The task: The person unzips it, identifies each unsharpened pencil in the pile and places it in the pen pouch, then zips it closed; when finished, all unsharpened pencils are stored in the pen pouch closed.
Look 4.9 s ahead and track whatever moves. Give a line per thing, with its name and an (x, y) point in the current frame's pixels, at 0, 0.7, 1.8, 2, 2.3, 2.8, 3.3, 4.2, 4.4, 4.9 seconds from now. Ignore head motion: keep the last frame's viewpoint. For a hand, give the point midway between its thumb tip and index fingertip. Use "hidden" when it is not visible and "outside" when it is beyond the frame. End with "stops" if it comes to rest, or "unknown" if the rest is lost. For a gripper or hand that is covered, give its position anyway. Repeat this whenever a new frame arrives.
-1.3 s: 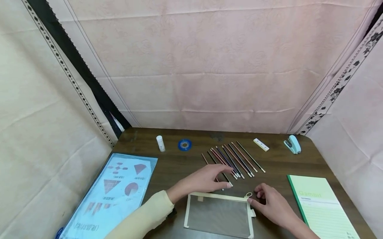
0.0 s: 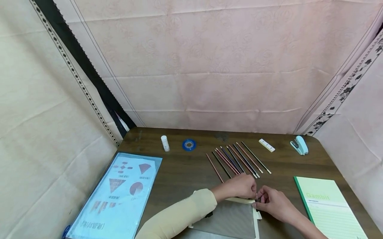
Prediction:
mesh zipper pen pouch: (224, 218) (222, 213) (215, 201) (214, 201) (214, 201) (217, 200) (219, 198) (220, 199) (220, 198) (218, 195)
left hand: (250, 194) (254, 196) (235, 188) (232, 188) (230, 189) (222, 187) (214, 183) (194, 179) (191, 177) (183, 172)
right hand: (254, 201) (252, 199) (246, 194) (245, 194) (245, 195) (248, 195) (250, 193) stops

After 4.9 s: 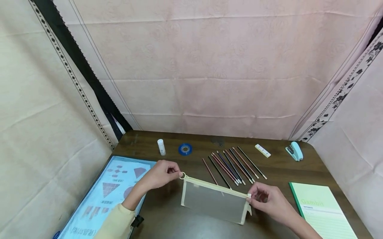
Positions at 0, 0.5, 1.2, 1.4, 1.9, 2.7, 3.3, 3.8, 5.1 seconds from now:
mesh zipper pen pouch: (214, 200) (214, 196) (212, 193) (209, 193) (204, 195) (204, 197) (199, 200) stops
left hand: (179, 176) (176, 174) (186, 185) (193, 192) (205, 189) (202, 190) (199, 193) stops
right hand: (247, 198) (247, 198) (241, 199) (238, 201) (229, 206) (228, 209) (226, 212) (228, 204) (212, 176)

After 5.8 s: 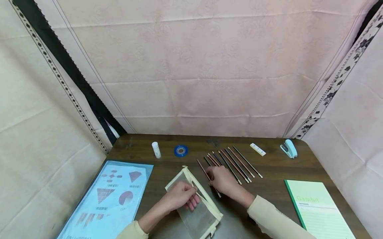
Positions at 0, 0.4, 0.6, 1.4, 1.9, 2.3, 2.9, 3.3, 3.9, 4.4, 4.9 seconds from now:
pink unsharpened pencil: (209, 178) (208, 178) (209, 178) (209, 177) (211, 176) (210, 175) (204, 185) (202, 189) (197, 209) stops
right hand: (206, 178) (205, 177) (205, 177) (207, 177) (208, 175) (207, 175) (202, 183) (202, 186) (203, 187) (208, 174) (213, 170)

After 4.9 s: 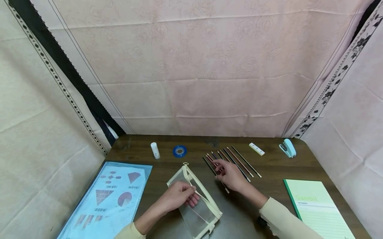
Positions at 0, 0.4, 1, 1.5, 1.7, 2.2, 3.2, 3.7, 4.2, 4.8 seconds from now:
dark unsharpened pencil: (215, 175) (215, 175) (216, 175) (212, 171) (209, 168) (206, 173) (202, 192) (197, 209) (197, 210) hidden
right hand: (212, 170) (213, 173) (213, 174) (210, 169) (208, 167) (205, 172) (200, 191) (202, 187) (208, 178) (221, 168)

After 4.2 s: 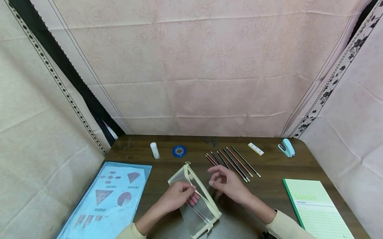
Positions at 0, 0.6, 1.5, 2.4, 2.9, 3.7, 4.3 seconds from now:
right hand: (207, 177) (220, 167) (230, 158) (229, 161) (229, 162) (228, 163) (227, 154)

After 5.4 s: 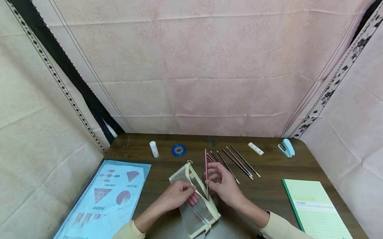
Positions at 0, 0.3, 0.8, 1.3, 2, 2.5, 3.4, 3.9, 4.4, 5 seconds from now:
pink unsharpened pencil: (207, 176) (202, 187) (201, 191) hidden hidden hidden hidden hidden hidden hidden
right hand: (204, 174) (200, 183) (198, 188) (201, 183) (215, 164) (226, 154) (233, 157) (231, 159) stops

